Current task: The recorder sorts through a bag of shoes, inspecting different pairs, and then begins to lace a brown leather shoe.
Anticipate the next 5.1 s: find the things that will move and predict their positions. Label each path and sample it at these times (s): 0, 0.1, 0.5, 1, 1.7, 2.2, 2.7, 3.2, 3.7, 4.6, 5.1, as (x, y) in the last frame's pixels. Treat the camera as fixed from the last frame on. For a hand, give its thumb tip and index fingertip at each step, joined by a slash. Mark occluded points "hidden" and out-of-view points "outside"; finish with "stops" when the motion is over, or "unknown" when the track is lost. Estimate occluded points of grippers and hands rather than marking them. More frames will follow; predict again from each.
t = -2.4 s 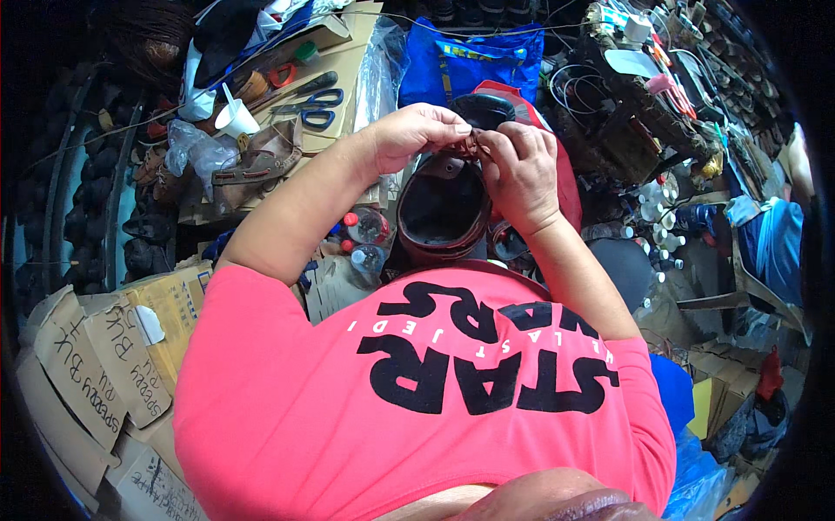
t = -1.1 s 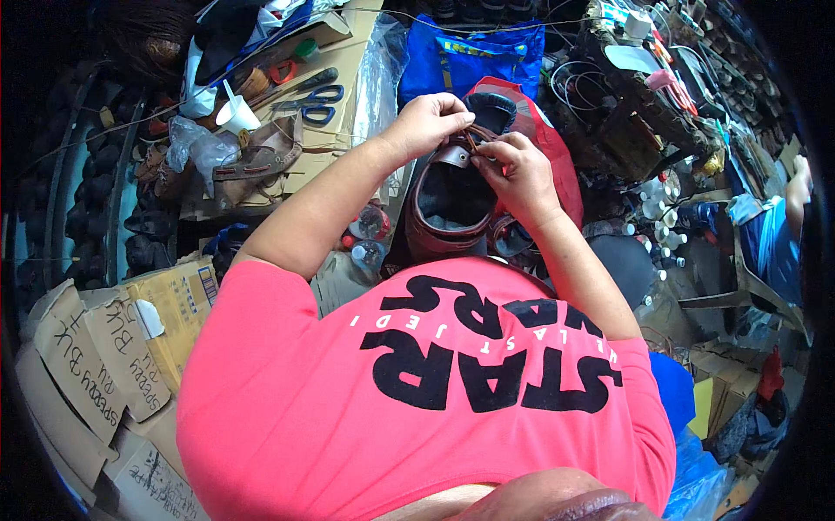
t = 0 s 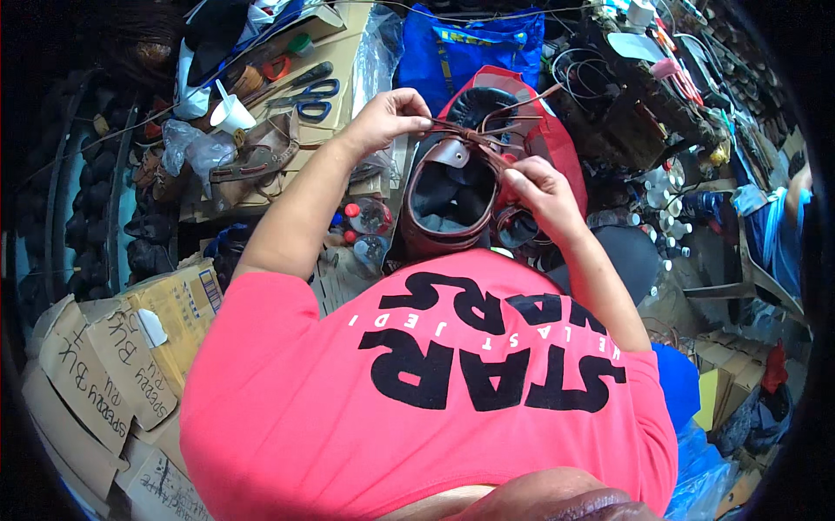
navy and brown leather shoe with tied laces: (457, 180) (466, 173) (525, 152) (666, 262) (678, 263) (676, 267) (678, 271) (685, 288) (690, 290) (659, 236) (664, 223)
brown and navy leather shoe with a loose lace: (519, 228) (519, 228) (519, 228) (519, 228) (519, 228) (519, 228) (540, 211) (544, 209) (545, 212) (345, 126) (315, 297)
red SM Store shopping bag: (535, 137) (535, 137) (535, 137) (526, 150) (520, 150) (511, 153) stops
left hand: (430, 128)/(429, 119) (440, 140)/(439, 120) (515, 160)/(514, 107) (506, 223)/(519, 192) (502, 191)/(508, 180) (506, 220)/(503, 214) (533, 240)/(536, 225) (535, 249)/(546, 245) (543, 239)/(549, 231) (346, 209)/(336, 184) (293, 332)/(286, 307)
right hand: (510, 177)/(509, 166) (519, 177)/(517, 157) (544, 186)/(561, 150) (649, 266)/(639, 255) (683, 262)/(664, 245) (687, 266)/(666, 245) (686, 278)/(669, 253) (692, 323)/(677, 300) (687, 314)/(673, 292) (460, 213)/(453, 190) (582, 227)/(578, 208)

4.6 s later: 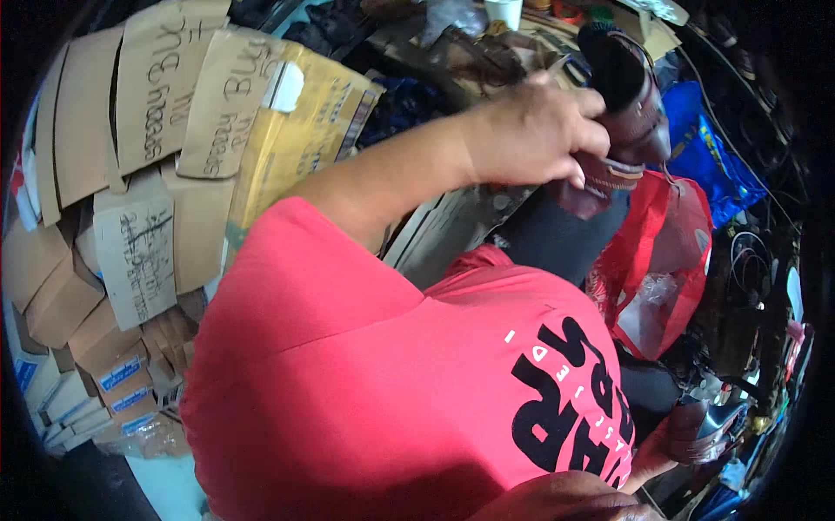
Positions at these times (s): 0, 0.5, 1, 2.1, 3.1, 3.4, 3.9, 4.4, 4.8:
navy and brown leather shoe with tied laces: (705, 427) (703, 421) (702, 433) (697, 408) (538, 465) stops
brown and navy leather shoe with a loose lace: (616, 117) (443, 208) (471, 173) (401, 47) hidden hidden hidden hidden hidden
left hand: (576, 179)/(592, 155) (416, 218)/(427, 191) (444, 198)/(456, 180) (401, 57)/(381, 37) (606, 110)/(596, 88) (652, 176)/(652, 152) (669, 217)/(674, 194) (656, 231)/(663, 207) (652, 230)/(659, 208)
right hand: (636, 273)/(643, 251) (666, 365)/(674, 349) (684, 444)/(691, 425) (683, 429)/(686, 417) (522, 481)/(532, 473) (507, 485)/(519, 479) (510, 495)/(506, 490) (527, 501)/(522, 499) (508, 480)/(506, 474)

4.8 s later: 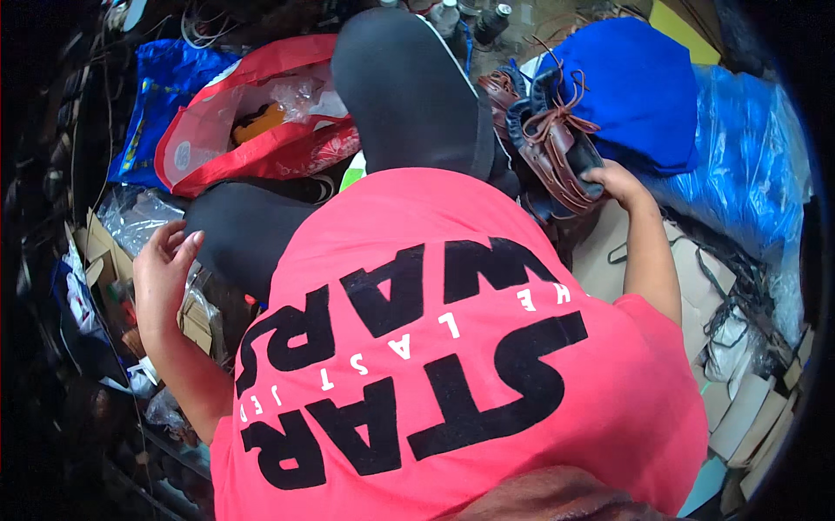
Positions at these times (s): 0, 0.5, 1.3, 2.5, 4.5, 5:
navy and brown leather shoe with tied laces: (555, 143) (564, 22) (478, 5) (592, 80) (570, 177) (570, 177)
red SM Store shopping bag: (254, 117) (254, 117) (266, 126) hidden (217, 100) (614, 372)
left hand: (194, 235)/(182, 225) (225, 208)/(208, 195) (254, 155)/(259, 149) unknown
right hand: (583, 173)/(579, 171) (600, 59)/(585, 40) (506, 60)/(478, 35) (627, 119)/(608, 102) (144, 77)/(101, 77) unknown

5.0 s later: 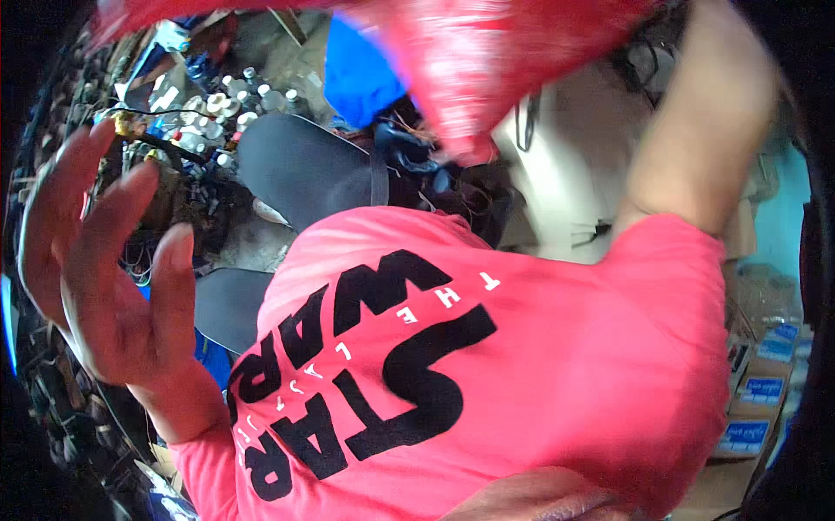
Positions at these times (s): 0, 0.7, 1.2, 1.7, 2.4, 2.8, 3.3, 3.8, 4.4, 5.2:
navy and brown leather shoe with tied laces: (411, 150) (411, 150) (411, 150) (411, 150) (411, 150) (373, 134) (231, 59) (222, 259) (259, 264) (259, 264)
red SM Store shopping bag: (576, 222) (686, 228) (633, 233) (600, 237) (573, 206) (573, 206) hidden hidden hidden hidden
left hand: (158, 223)/(127, 159) (271, 91)/(294, 46) (193, 158)/(198, 96) (172, 162)/(164, 97) (138, 176)/(128, 147) (119, 303)/(108, 288) (164, 354)/(159, 351) (287, 291)/(282, 290) (299, 295)/(298, 291) (285, 290)/(288, 294)

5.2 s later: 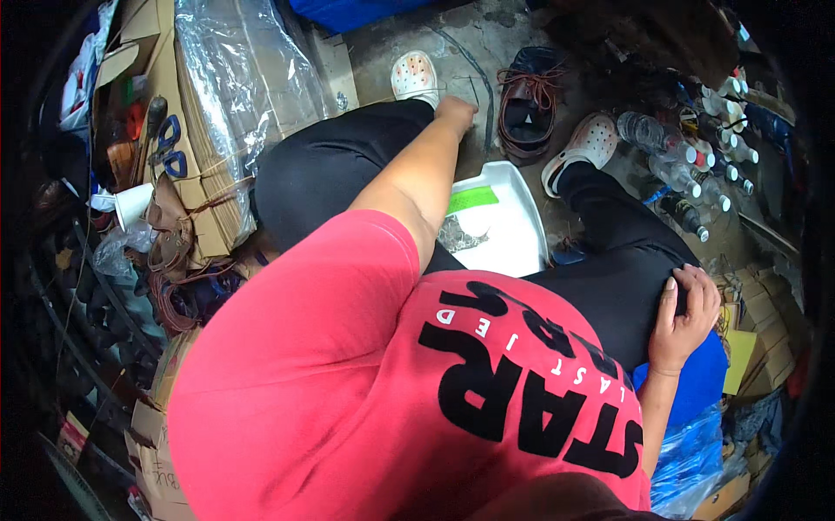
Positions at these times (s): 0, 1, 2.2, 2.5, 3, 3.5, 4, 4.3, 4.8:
long thin dark leather strip: (484, 81) (408, 108) (713, 219) (710, 340) (693, 472) (669, 263) (609, 191) (643, 112) hidden
left hand: (478, 109)/(472, 109) outside/(441, 16) (301, 147)/(298, 159) (286, 76)/(311, 83) (660, 457)/(694, 413) (446, 192)/(423, 191) (586, 161)/(565, 154) (511, 75)/(498, 76) (514, 109)/(488, 99)
right hand: (675, 284)/(682, 274) (673, 269)/(681, 263) (776, 336)/(770, 332) (742, 359)/(737, 354) (710, 482)/(716, 453) (751, 365)/(753, 360) (622, 198)/(606, 181) (665, 145)/(662, 141) (654, 158)/(657, 158)

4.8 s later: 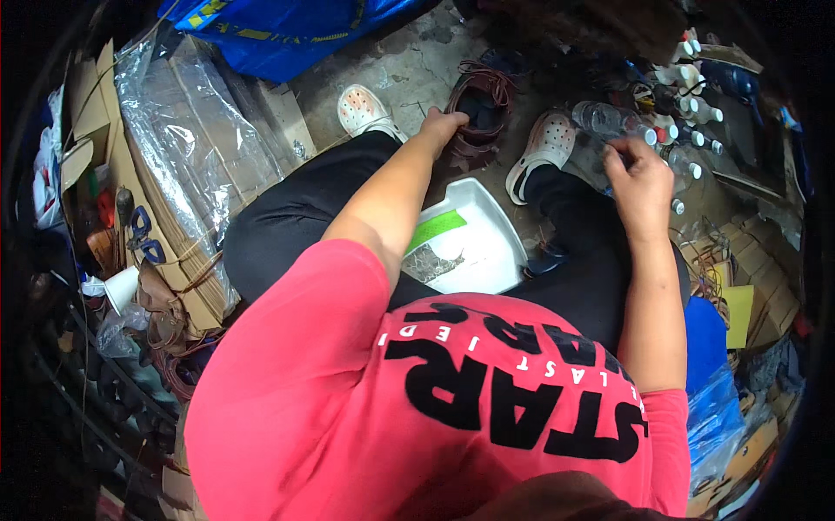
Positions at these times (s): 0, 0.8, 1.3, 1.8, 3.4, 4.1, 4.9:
navy and brown leather shoe with tied laces: (479, 111) (503, 258) (506, 236) (573, 274) (496, 192) (537, 175) (448, 125)
left hand: (466, 123)/(440, 118) (443, 287)/(471, 252) (459, 263)/(464, 248) (530, 358)/(514, 359) (496, 309)/(542, 261) (501, 284)/(554, 244) (555, 309)/(577, 224)
right hand: (611, 150)/(614, 148) (538, 258)/(498, 221) (542, 248)/(496, 250) (561, 287)/(540, 250) (495, 248)/(473, 237) (517, 215)/(496, 210) (654, 291)/(630, 266)

